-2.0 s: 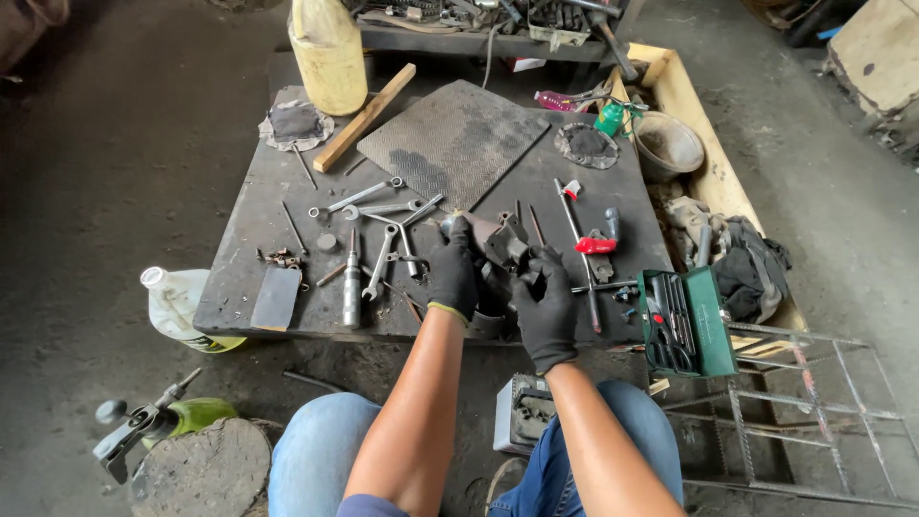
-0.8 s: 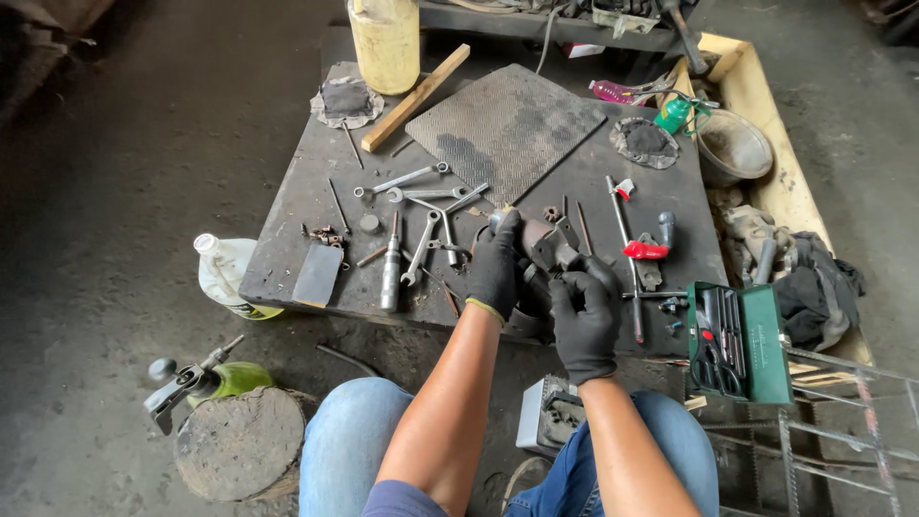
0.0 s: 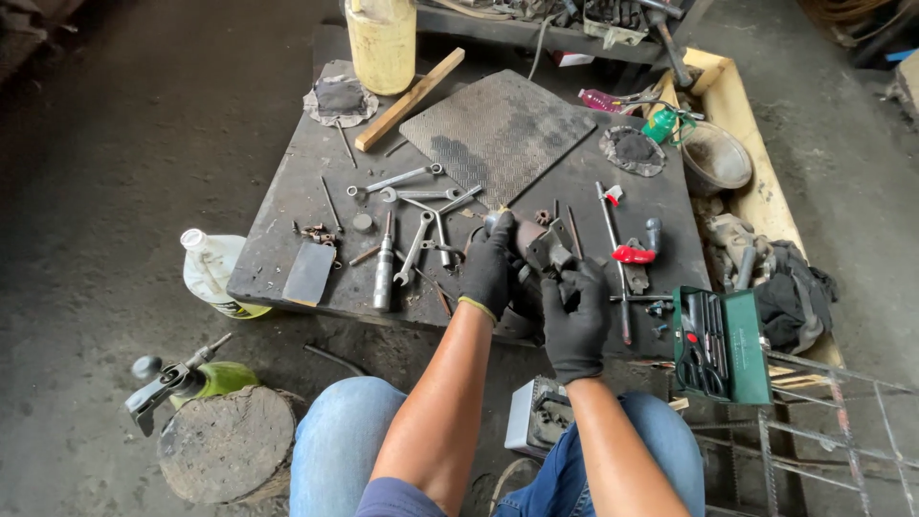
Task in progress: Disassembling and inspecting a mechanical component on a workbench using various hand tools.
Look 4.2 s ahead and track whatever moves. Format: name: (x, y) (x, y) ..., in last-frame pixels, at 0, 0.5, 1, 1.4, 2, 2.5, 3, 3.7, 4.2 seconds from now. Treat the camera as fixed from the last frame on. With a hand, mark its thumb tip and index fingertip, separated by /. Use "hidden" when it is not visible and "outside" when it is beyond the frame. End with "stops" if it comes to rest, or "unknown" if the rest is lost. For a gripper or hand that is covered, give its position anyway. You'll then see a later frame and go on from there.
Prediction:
dark metal starter motor: (536, 260) (532, 260) (560, 256) (557, 256) (556, 257) (557, 255) (557, 256) (562, 260) (552, 258)
left hand: (509, 213)/(506, 224) (508, 215)/(507, 230) (544, 211)/(532, 220) (535, 202)/(537, 217) (530, 217)/(526, 215) (530, 211)/(506, 210) (531, 217)/(513, 211) (542, 222)/(527, 212) (528, 223)/(520, 217)
right hand: (551, 270)/(561, 272) (541, 273)/(565, 263) (585, 270)/(616, 243) (577, 270)/(610, 243) (572, 272)/(609, 246) (583, 273)/(597, 267) (590, 273)/(599, 271) (590, 272)/(599, 276) (583, 273)/(586, 272)

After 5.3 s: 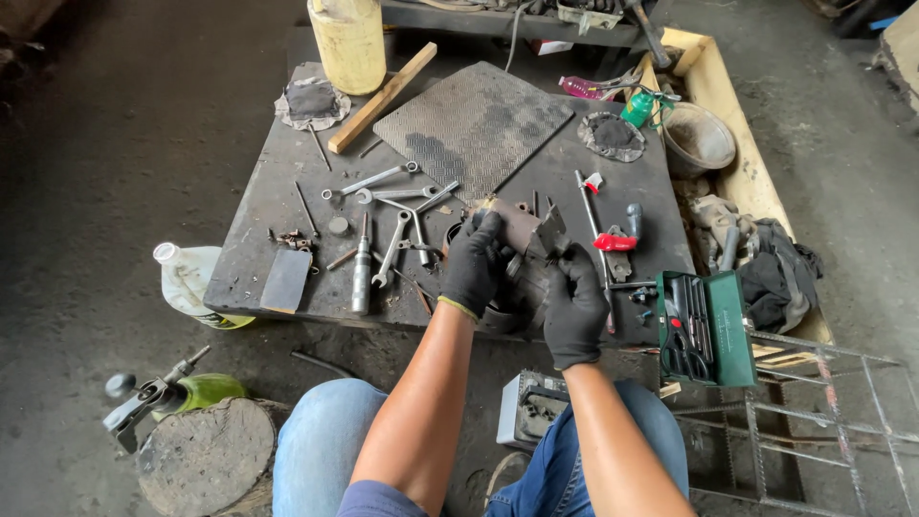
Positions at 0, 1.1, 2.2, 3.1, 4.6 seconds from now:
dark metal starter motor: (527, 250) (529, 252) (532, 249) (540, 249) (548, 241)
left hand: (500, 216)/(497, 212) (494, 206)/(495, 216) (514, 192)/(511, 207) (523, 194)/(516, 213) (541, 188)/(514, 196)
right hand: (557, 260)/(564, 259) (558, 266)/(565, 266) (561, 270)/(574, 267) (583, 270)/(596, 267) (584, 245)/(591, 244)

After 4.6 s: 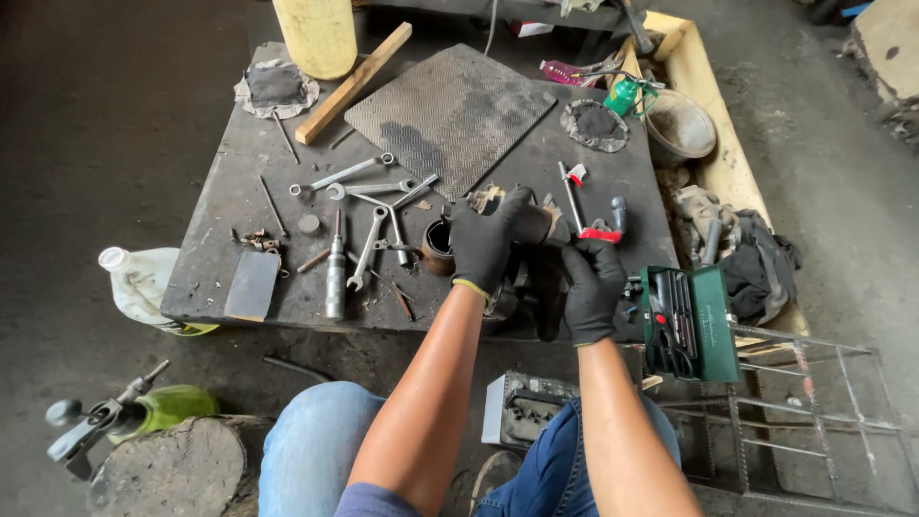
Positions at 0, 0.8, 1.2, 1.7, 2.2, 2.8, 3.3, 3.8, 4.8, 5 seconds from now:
left hand: (527, 194)/(497, 201) (491, 190)/(456, 213) (497, 189)/(470, 210) (497, 192)/(478, 215) (497, 188)/(477, 212) (497, 193)/(469, 215) stops
right hand: (571, 249)/(578, 249) (559, 239)/(561, 246) (555, 249)/(557, 248) (560, 248)/(559, 252) (553, 248)/(556, 249) (567, 244)/(567, 247) stops

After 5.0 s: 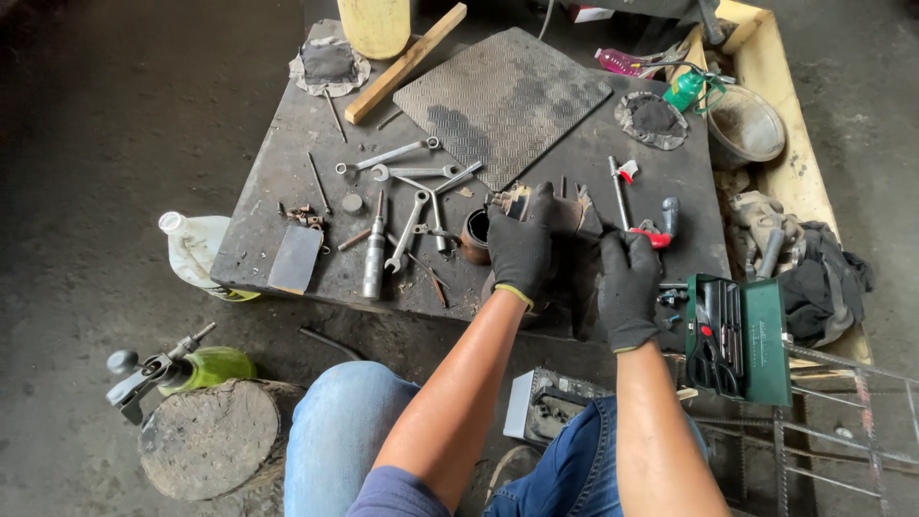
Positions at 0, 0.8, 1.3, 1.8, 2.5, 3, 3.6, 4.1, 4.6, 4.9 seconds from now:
dark metal starter motor: (569, 238) (559, 241) (551, 249) (525, 250) (549, 269) (551, 269) (559, 262) (552, 264) (543, 259) (539, 256)
small dark screw: hidden hidden hidden hidden (540, 233) (540, 233) (556, 237) (577, 243) hidden hidden
left hand: (550, 182)/(512, 202) (539, 188)/(510, 203) (548, 186)/(511, 194) (517, 191)/(513, 193) (531, 205)/(502, 181) (532, 203)/(509, 175) (542, 198)/(517, 174) (533, 210)/(511, 182) (534, 210)/(510, 183) (547, 206)/(519, 181)
right hand: (609, 236)/(612, 239) (597, 239)/(601, 228) (575, 251)/(602, 226) (544, 254)/(583, 237) (642, 234)/(644, 218) (553, 264)/(559, 233) (524, 238)/(523, 241) (577, 244)/(581, 239) (565, 241)/(564, 237) (559, 234)/(564, 232)

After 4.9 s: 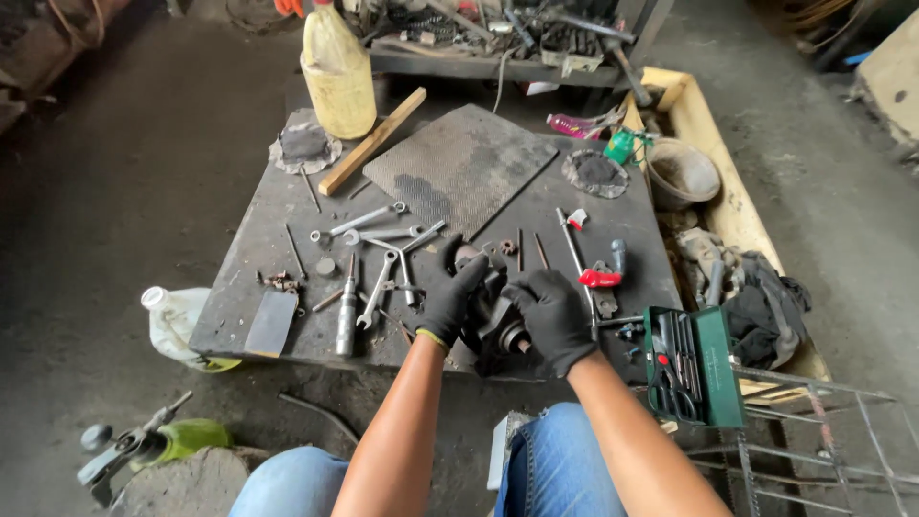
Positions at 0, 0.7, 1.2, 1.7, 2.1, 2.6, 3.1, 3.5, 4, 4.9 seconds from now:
dark metal starter motor: (492, 302) (497, 306) (487, 307) (490, 302) (482, 299) (505, 290) (498, 283) (495, 284) (510, 292) (500, 305)
short metal screwdriver bit: (327, 300) (327, 300) (327, 300) (327, 300) (327, 300) hidden hidden hidden hidden (522, 291)
left hand: (494, 256)/(471, 236) (490, 256)/(469, 238) (487, 258)/(467, 241) (487, 257)/(465, 238) (479, 255)/(458, 235) (386, 249)/(366, 233) (271, 315)/(259, 292) (292, 315)/(276, 292) (454, 241)/(428, 220) (488, 255)/(463, 236)
right hand: (507, 279)/(511, 278) (524, 268)/(524, 275) (511, 276)/(513, 285) (516, 276)/(519, 282) (480, 262)/(478, 263) (332, 296)/(340, 302) (326, 297)/(336, 305) (321, 296)/(329, 298) (308, 264)/(306, 268) (529, 304)/(531, 301)

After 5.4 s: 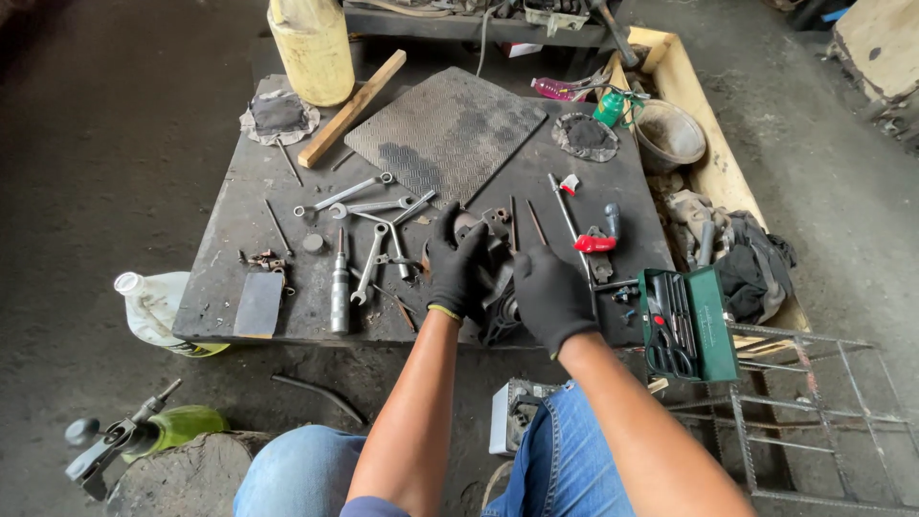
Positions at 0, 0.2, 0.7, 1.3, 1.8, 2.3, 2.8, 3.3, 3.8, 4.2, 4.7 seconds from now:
left hand: (486, 225)/(458, 205) (486, 224)/(458, 204) (485, 224)/(460, 202) (485, 222)/(461, 200) (484, 223)/(461, 201) (485, 224)/(461, 204) (484, 224)/(460, 204) (448, 213)/(436, 220) (487, 243)/(467, 213) (461, 203)/(464, 218) (457, 206)/(457, 215)

